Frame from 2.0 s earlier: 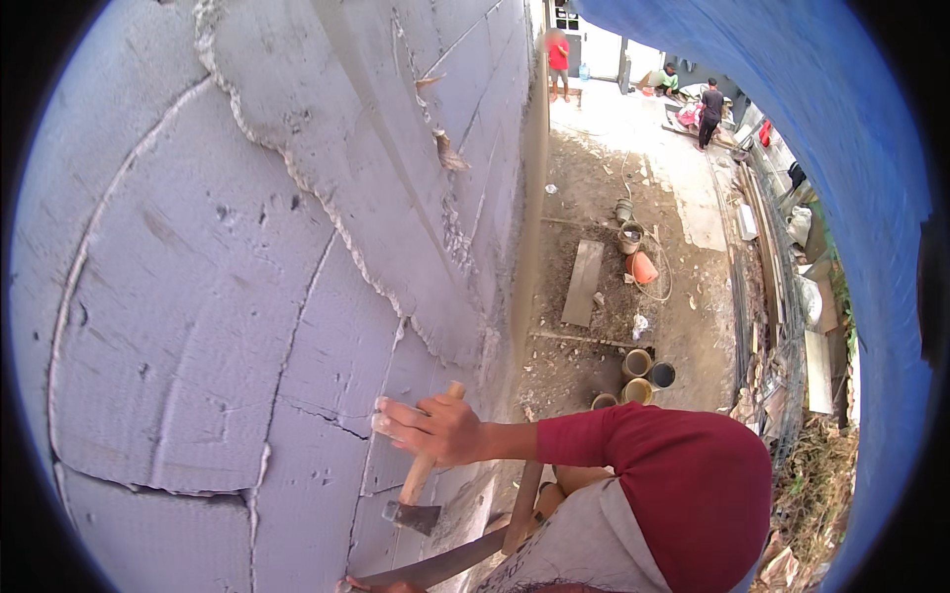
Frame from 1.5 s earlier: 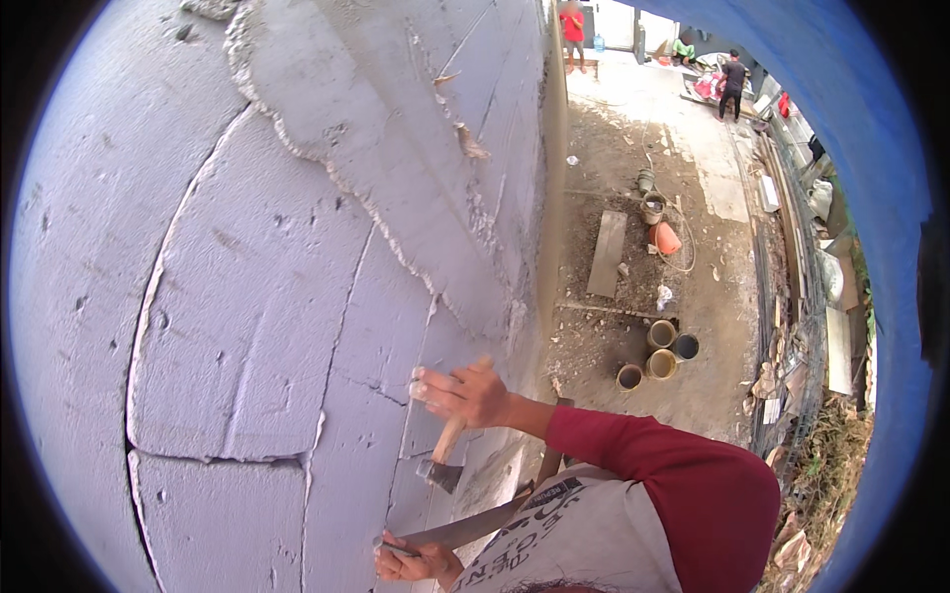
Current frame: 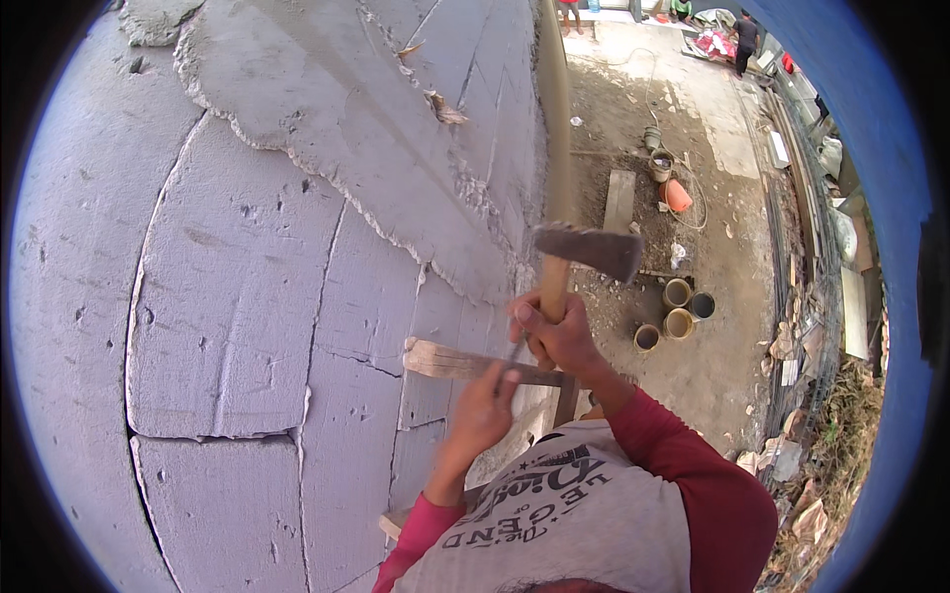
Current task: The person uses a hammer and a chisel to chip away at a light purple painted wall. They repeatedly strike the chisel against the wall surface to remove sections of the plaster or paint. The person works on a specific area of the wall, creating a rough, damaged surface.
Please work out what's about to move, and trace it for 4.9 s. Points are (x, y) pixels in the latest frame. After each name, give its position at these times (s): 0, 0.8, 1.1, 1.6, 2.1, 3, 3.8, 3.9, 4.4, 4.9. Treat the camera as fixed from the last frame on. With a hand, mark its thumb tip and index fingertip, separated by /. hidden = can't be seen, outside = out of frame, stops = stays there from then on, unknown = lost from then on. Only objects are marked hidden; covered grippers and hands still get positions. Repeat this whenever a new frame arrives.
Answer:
wooden-handled hatchet hammer: (555, 282) (797, 302) (751, 305) (720, 260) (713, 242) (666, 256) (781, 362) (678, 265) (684, 262) (753, 270)
long steel chisel: (515, 353) (667, 282) (601, 219) (564, 197) (567, 179) (574, 163) (562, 167) stops
left hand: (512, 372)/(507, 375) (652, 295)/(654, 285) (617, 241)/(622, 231) (557, 202)/(575, 189) (548, 178)/(569, 167) (545, 160)/(554, 156) (535, 163)/(549, 160) (538, 163)/(552, 161) (533, 163)/(545, 156) (529, 169)/(542, 162)
right hand: (517, 306)/(520, 322) (766, 284)/(753, 260) (690, 286)/(696, 261) (659, 239)/(659, 220) (700, 257)/(686, 250) (660, 291)/(648, 289) (767, 352)/(744, 338) (649, 285)/(632, 299) (668, 291)/(650, 302) (716, 296)/(695, 301)

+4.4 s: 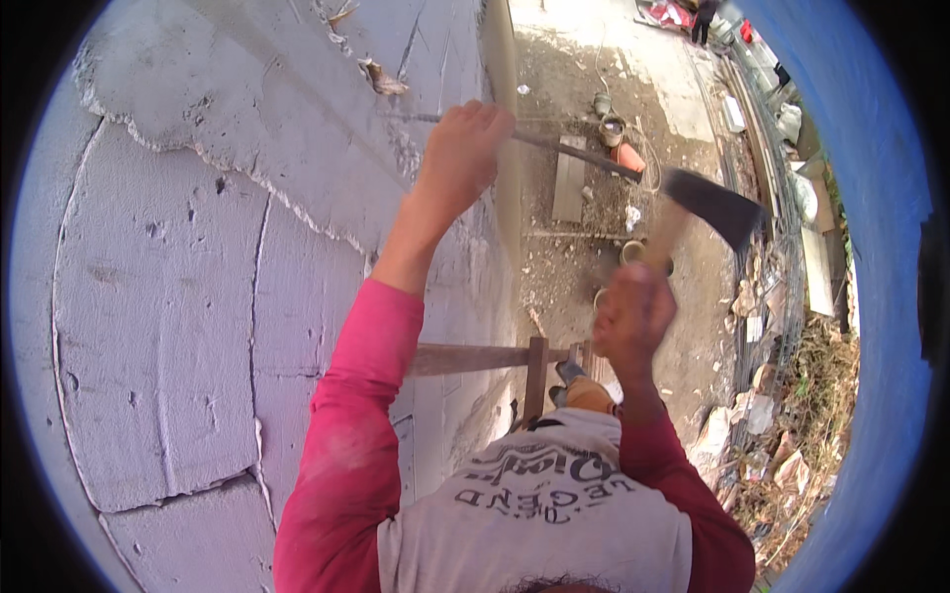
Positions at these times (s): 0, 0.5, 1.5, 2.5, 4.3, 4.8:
wooden-handled hatchet hammer: (665, 237) (742, 246) (811, 349) (701, 242) (647, 242) (662, 252)
left hand: (486, 130)/(501, 121) (483, 137)/(497, 128) (486, 132)/(505, 125) (479, 130)/(497, 122) (524, 117)/(494, 120) (515, 124)/(492, 119)
right hand: (649, 270)/(628, 281) (703, 275)/(679, 280) (801, 330)/(764, 322) (677, 266)/(655, 265) (641, 273)/(615, 279) (662, 290)/(631, 299)

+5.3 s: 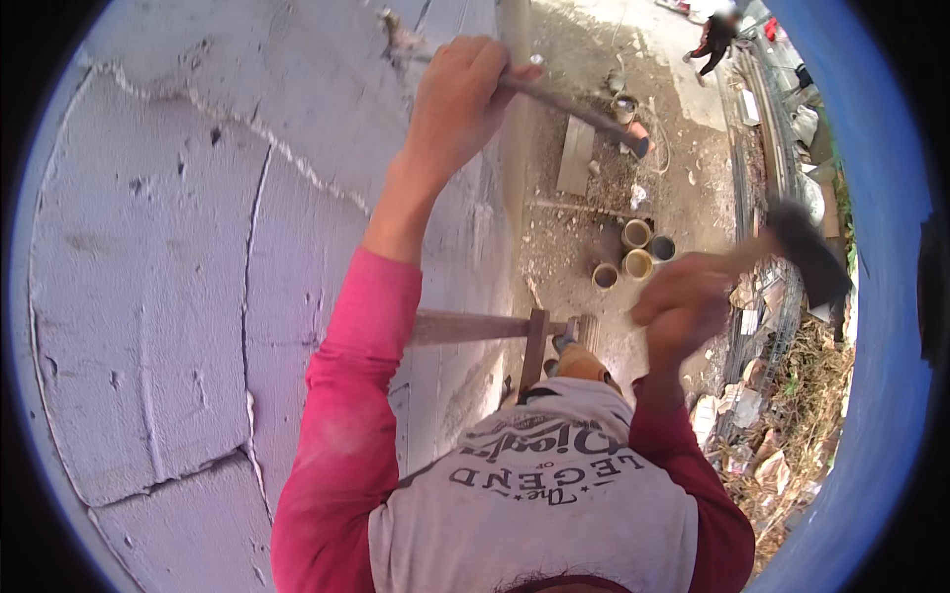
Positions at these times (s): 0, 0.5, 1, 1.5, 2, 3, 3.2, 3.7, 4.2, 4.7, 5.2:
wooden-handled hatchet hammer: (747, 255) (785, 273) (703, 218) (833, 296) (793, 323) (651, 212) (760, 243) (816, 301) (750, 274) (684, 258) (748, 294)
long steel chisel: (525, 87) (533, 93) (522, 90) (515, 83) (521, 81) (528, 91) (524, 92) (518, 88) (542, 104) (531, 118) (536, 117)
left hand: (530, 71)/(498, 72) (540, 86)/(515, 84) (528, 76)/(502, 77) (528, 77)/(500, 74) (534, 77)/(505, 74) (539, 87)/(514, 84) (534, 89)/(510, 87) (536, 88)/(509, 85) (561, 87)/(529, 101) (530, 79)/(503, 107) (535, 77)/(511, 99)
right hand: (711, 274)/(674, 268) (777, 292)/(730, 255) (696, 251)/(657, 250) (790, 300)/(746, 274) (766, 321)/(721, 285) (648, 261)/(624, 248) (727, 267)/(678, 249) (789, 287)/(744, 255) (736, 290)/(674, 275) (664, 289)/(641, 289) (713, 324)/(670, 308)

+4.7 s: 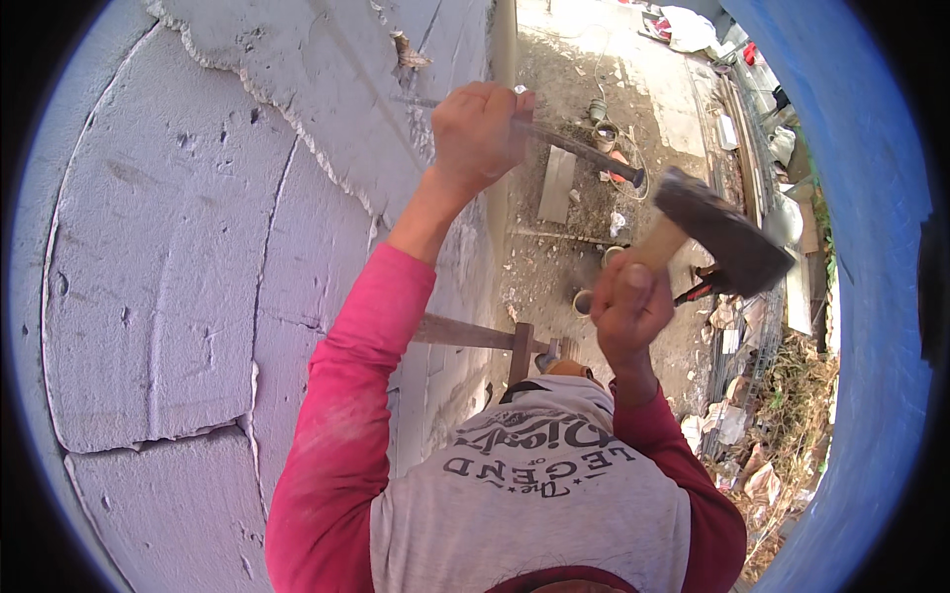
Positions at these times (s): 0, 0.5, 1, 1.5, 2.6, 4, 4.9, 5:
wooden-handled hatchet hammer: (661, 245) (720, 271) (804, 338) (785, 369) (744, 266) (639, 229) (638, 222) (754, 245)
long steel chisel: (528, 127) (532, 128) (525, 119) (531, 109) (534, 118) (529, 113) (499, 93) (501, 98)
left hand: (529, 95)/(506, 117) (533, 94)/(512, 112) (530, 90)/(506, 113) (537, 88)/(511, 105) (553, 98)/(518, 112) (542, 95)/(523, 109) (518, 81)/(498, 104) (515, 78)/(494, 104)
right hand: (645, 270)/(624, 275) (690, 299)/(651, 289) (760, 314)/(706, 300) (728, 297)/(677, 298) (729, 271)/(683, 265) (645, 254)/(621, 276) (634, 252)/(611, 272) (718, 261)/(678, 266)

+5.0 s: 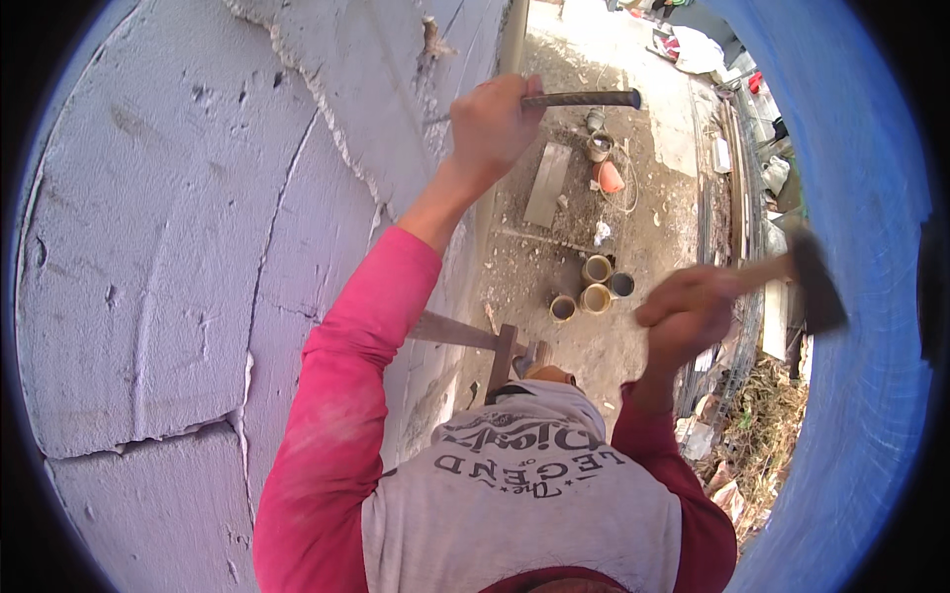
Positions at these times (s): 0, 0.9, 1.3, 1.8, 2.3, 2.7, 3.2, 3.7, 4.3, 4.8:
wooden-handled hatchet hammer: (757, 276) (808, 368) (672, 263) (652, 262) (756, 269) (717, 263) (734, 286) (665, 257) (806, 340) (805, 394)
long steel chisel: (531, 101) (562, 125) (567, 123) (529, 110) (560, 111) (568, 116) (578, 118) (575, 114) (562, 103) (570, 96)
left hand: (549, 83)/(523, 106) (574, 91)/(542, 113) (584, 97)/(553, 112) (554, 80)/(522, 97) (590, 103)/(555, 101) (600, 154)/(554, 107) (607, 147)/(564, 110) (599, 141)/(559, 113) (599, 132)/(557, 103) (597, 124)/(557, 95)
right hand: (722, 287)/(684, 288) (802, 381)/(785, 315) (664, 288)/(625, 286) (652, 295)/(626, 293) (750, 284)/(703, 266) (722, 286)/(673, 260) (736, 306)/(684, 276) (661, 286)/(634, 290) (789, 350)/(743, 324) (784, 366)/(739, 330)

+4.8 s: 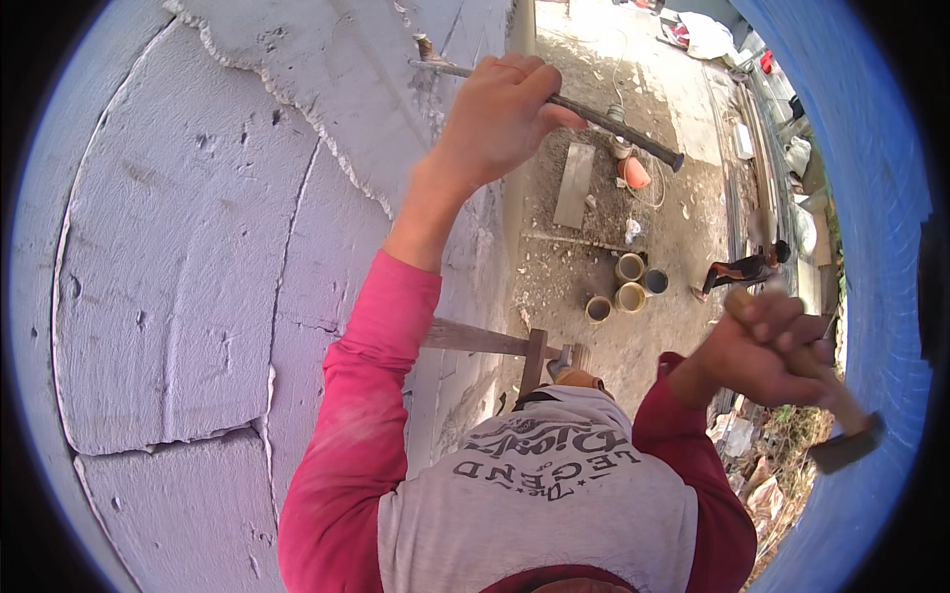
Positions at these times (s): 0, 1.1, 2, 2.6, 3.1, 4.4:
wooden-handled hatchet hammer: (824, 385) (765, 268) (780, 287) (769, 299) (704, 240) (676, 231)
long steel chisel: (555, 99) (565, 118) (569, 99) (565, 100) (566, 94) (560, 83)
left hand: (584, 124)/(544, 99) (604, 149)/(555, 114) (605, 126)/(556, 97) (592, 124)/(560, 98) (593, 111)/(556, 96) (589, 107)/(550, 88)
right hand: (801, 356)/(751, 321) (756, 281)/(707, 258) (777, 309)/(731, 258) (763, 316)/(720, 273) (697, 270)/(659, 263) (698, 275)/(662, 266)

